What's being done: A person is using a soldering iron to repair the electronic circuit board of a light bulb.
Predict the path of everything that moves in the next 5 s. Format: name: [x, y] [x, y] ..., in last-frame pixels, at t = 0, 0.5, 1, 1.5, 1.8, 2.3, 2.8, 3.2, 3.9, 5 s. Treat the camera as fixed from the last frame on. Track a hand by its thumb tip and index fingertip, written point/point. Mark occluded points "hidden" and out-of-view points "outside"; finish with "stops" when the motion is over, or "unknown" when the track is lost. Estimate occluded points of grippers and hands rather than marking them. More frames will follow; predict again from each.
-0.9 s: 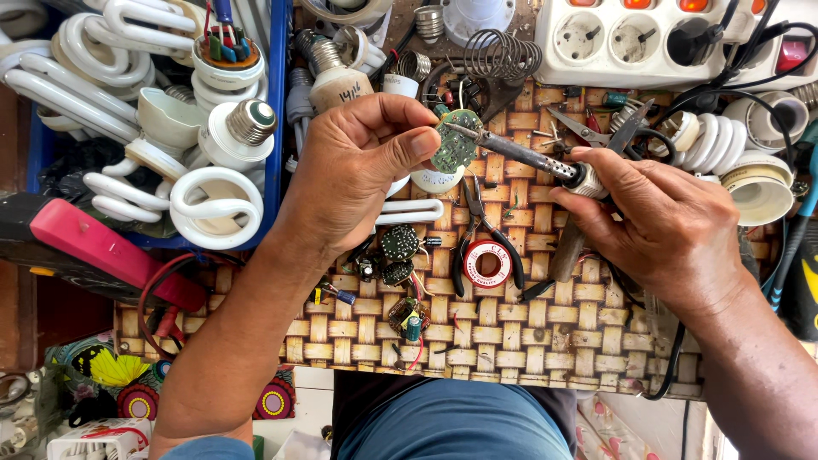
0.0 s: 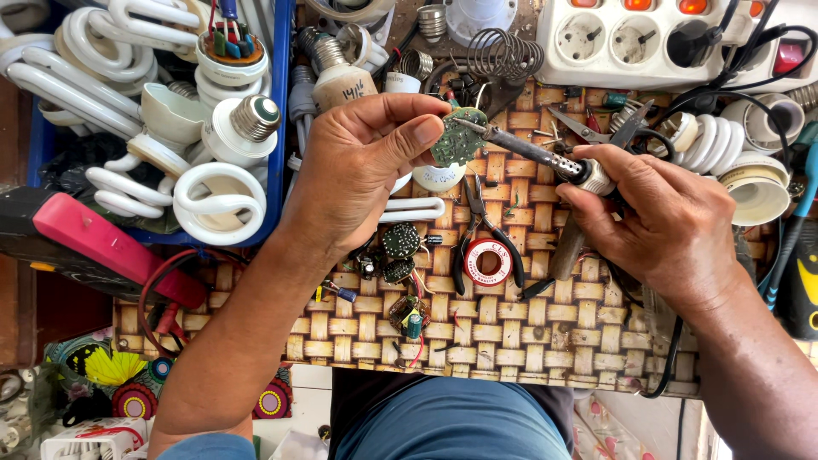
round green circuit board: [459, 137] [459, 137] [459, 134] [460, 131] [460, 137] [474, 161] [511, 199] [497, 193] [427, 116] [440, 126]
soldering iron: [585, 174] [581, 176] [578, 175] [582, 174] [583, 176] [601, 181] [570, 182] [563, 183] [604, 163] [594, 169]
left hand: [436, 128]/[443, 110] [437, 136]/[436, 114] [437, 138]/[431, 120] [427, 123]/[441, 111] [433, 131]/[440, 119] [451, 141]/[461, 136] [499, 194]/[498, 189] [524, 221]/[506, 165] [448, 137]/[429, 73] [450, 149]/[454, 92]
right hand: [567, 186]/[584, 151] [560, 183]/[582, 150] [557, 189]/[579, 151] [564, 187]/[578, 151] [562, 189]/[578, 155] [557, 201]/[588, 153] [533, 199]/[541, 193] [522, 205]/[534, 193] [581, 175]/[600, 138] [573, 179]/[585, 151]

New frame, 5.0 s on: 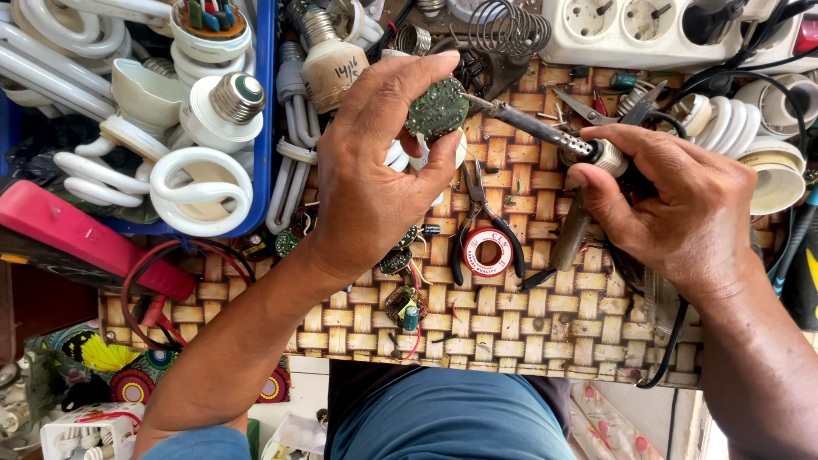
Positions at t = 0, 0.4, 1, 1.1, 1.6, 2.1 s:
left hand: [448, 133]/[453, 70] [450, 133]/[452, 72] [443, 130]/[459, 73] [433, 130]/[458, 76] [448, 132]/[454, 77] [447, 145]/[469, 89]
right hand: [578, 166]/[591, 135] [579, 165]/[591, 133] [578, 174]/[593, 138] [580, 172]/[593, 136] [576, 171]/[592, 134] [588, 179]/[602, 144]

